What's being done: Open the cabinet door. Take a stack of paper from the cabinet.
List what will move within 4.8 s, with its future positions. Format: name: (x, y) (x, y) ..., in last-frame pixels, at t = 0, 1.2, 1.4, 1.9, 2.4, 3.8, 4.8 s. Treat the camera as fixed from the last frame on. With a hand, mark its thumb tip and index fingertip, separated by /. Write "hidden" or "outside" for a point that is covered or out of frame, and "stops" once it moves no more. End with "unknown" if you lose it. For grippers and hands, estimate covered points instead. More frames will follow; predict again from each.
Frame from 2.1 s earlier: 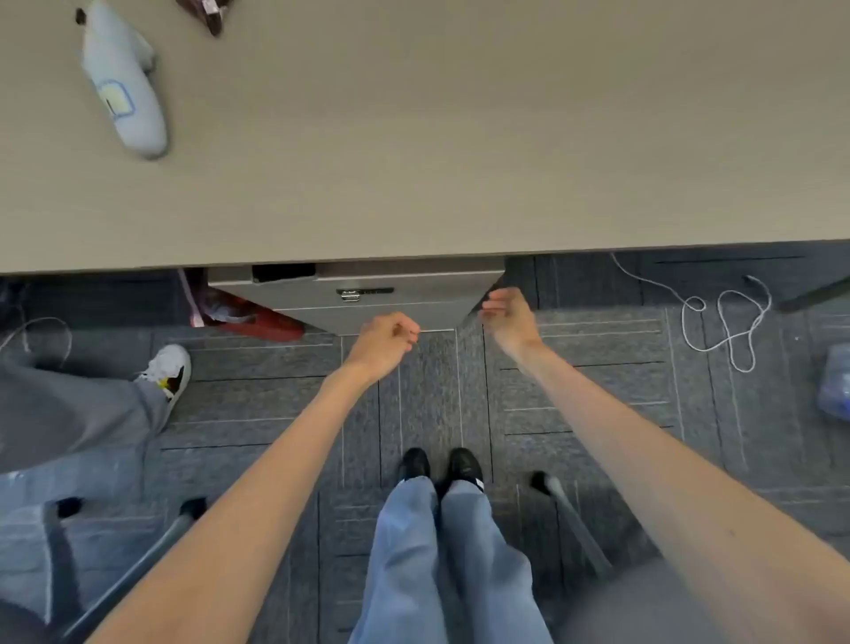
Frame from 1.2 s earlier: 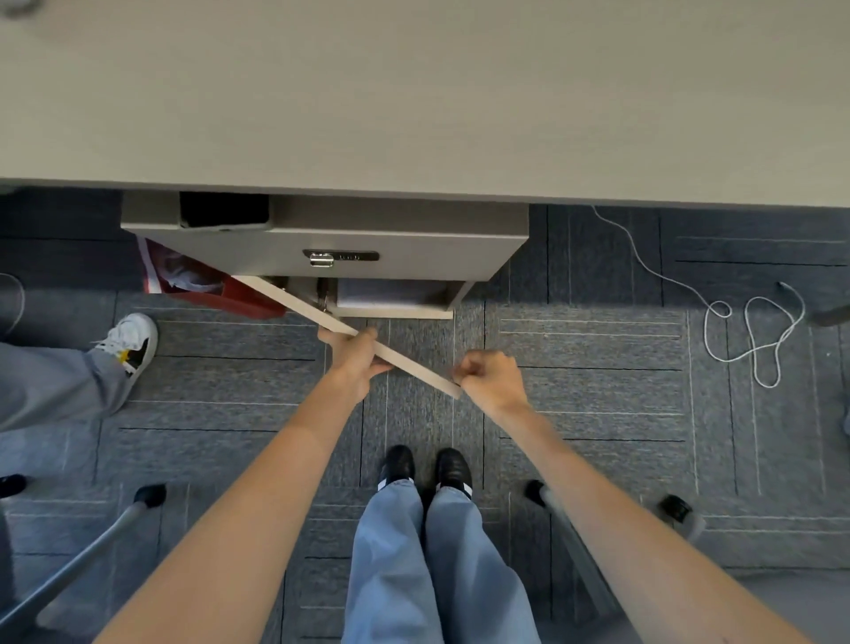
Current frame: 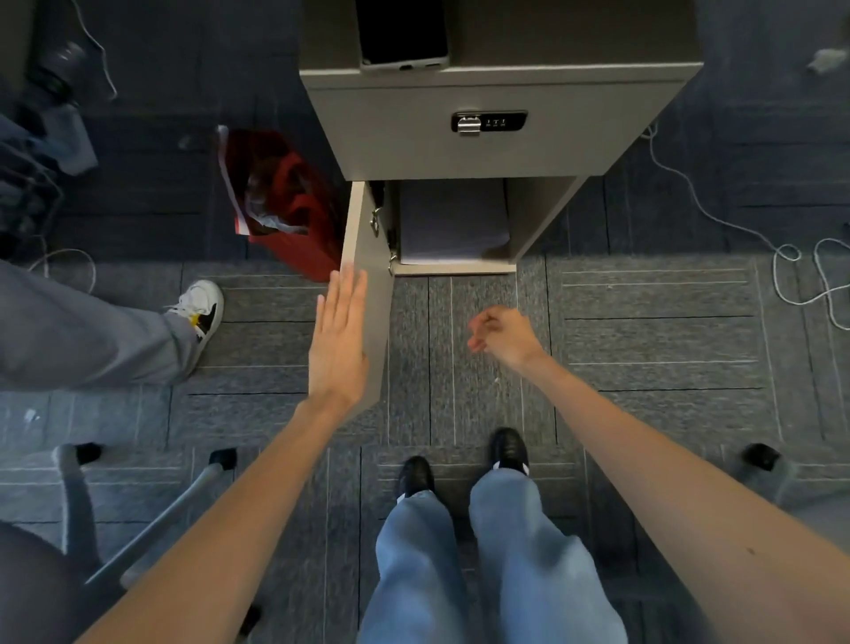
beige cabinet door: (368, 300) (364, 282) stops
stack of white paper: (453, 219) (453, 219) (453, 219) (454, 225) (457, 224) (456, 224) (568, 286)
left hand: (337, 347)/(355, 268) (435, 249)/(437, 228) (435, 254)/(438, 233) (421, 233)/(399, 225) (430, 224)/(437, 226) (422, 250)/(417, 241) (461, 347)/(440, 340)
right hand: (480, 330)/(470, 333) (480, 235)/(492, 217) (476, 241)/(488, 224) (474, 240)/(482, 220) (480, 233)/(489, 220) (478, 232)/(487, 227) (602, 348)/(605, 336)

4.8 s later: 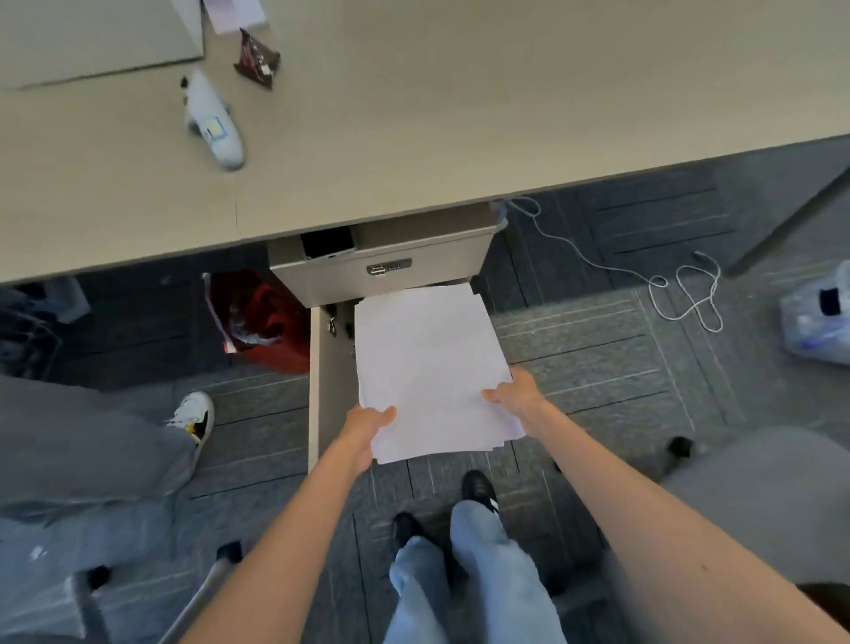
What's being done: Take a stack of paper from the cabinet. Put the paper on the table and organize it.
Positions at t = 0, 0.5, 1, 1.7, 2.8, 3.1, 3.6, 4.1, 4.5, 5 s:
stack of white paper: (429, 370) (534, 360) (647, 119) outside outside outside outside outside outside outside
left hand: (397, 411)/(387, 408) (458, 418)/(442, 390) (542, 226)/(520, 203) (600, 3)/(567, 23) outside outside outside outside outside outside
right hand: (487, 393)/(493, 384) (597, 441)/(609, 422) (713, 243)/(722, 224) (676, 18)/(671, 14) outside outside outside outside outside outside

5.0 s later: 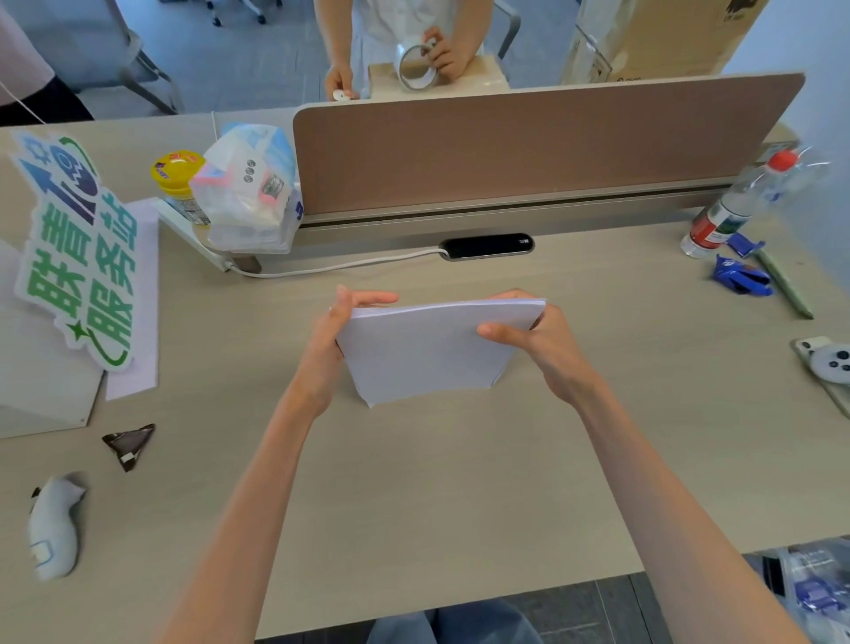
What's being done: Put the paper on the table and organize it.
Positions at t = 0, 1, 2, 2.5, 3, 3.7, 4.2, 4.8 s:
stack of white paper: (436, 351) (433, 353) (437, 344) (430, 349) (433, 352) (390, 359) (364, 372) (365, 381)
left hand: (347, 283)/(395, 303) (352, 295)/(359, 300) (405, 336)/(415, 322) (403, 333)/(411, 328) (393, 354)/(394, 338) (361, 377)/(365, 354) (321, 379)/(324, 381) (321, 380)/(315, 388)
right hand: (480, 331)/(485, 315) (477, 339)/(482, 329) (476, 313)/(485, 311) (487, 290)/(484, 274) (494, 349)/(485, 326) (437, 377)/(425, 342) (398, 390)/(402, 377) (395, 387)/(421, 377)

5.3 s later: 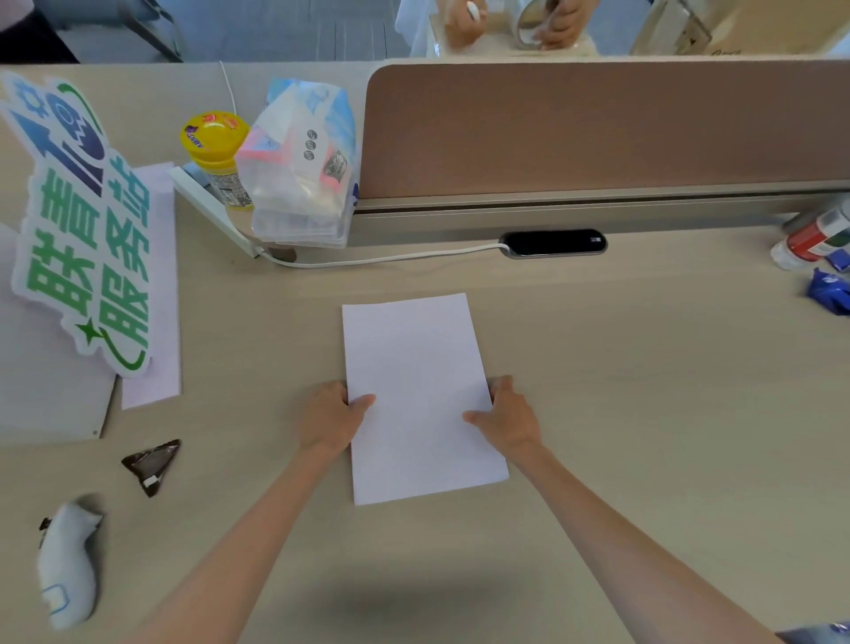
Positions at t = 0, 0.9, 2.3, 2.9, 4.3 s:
left hand: (368, 394)/(351, 410) (372, 520)/(359, 459) (410, 411)/(407, 371) (412, 418)/(407, 380) (404, 358)/(399, 333)
right hand: (468, 412)/(489, 393) (509, 497)/(495, 447) (442, 413)/(442, 373) (435, 417)/(438, 378) (439, 350)/(448, 318)

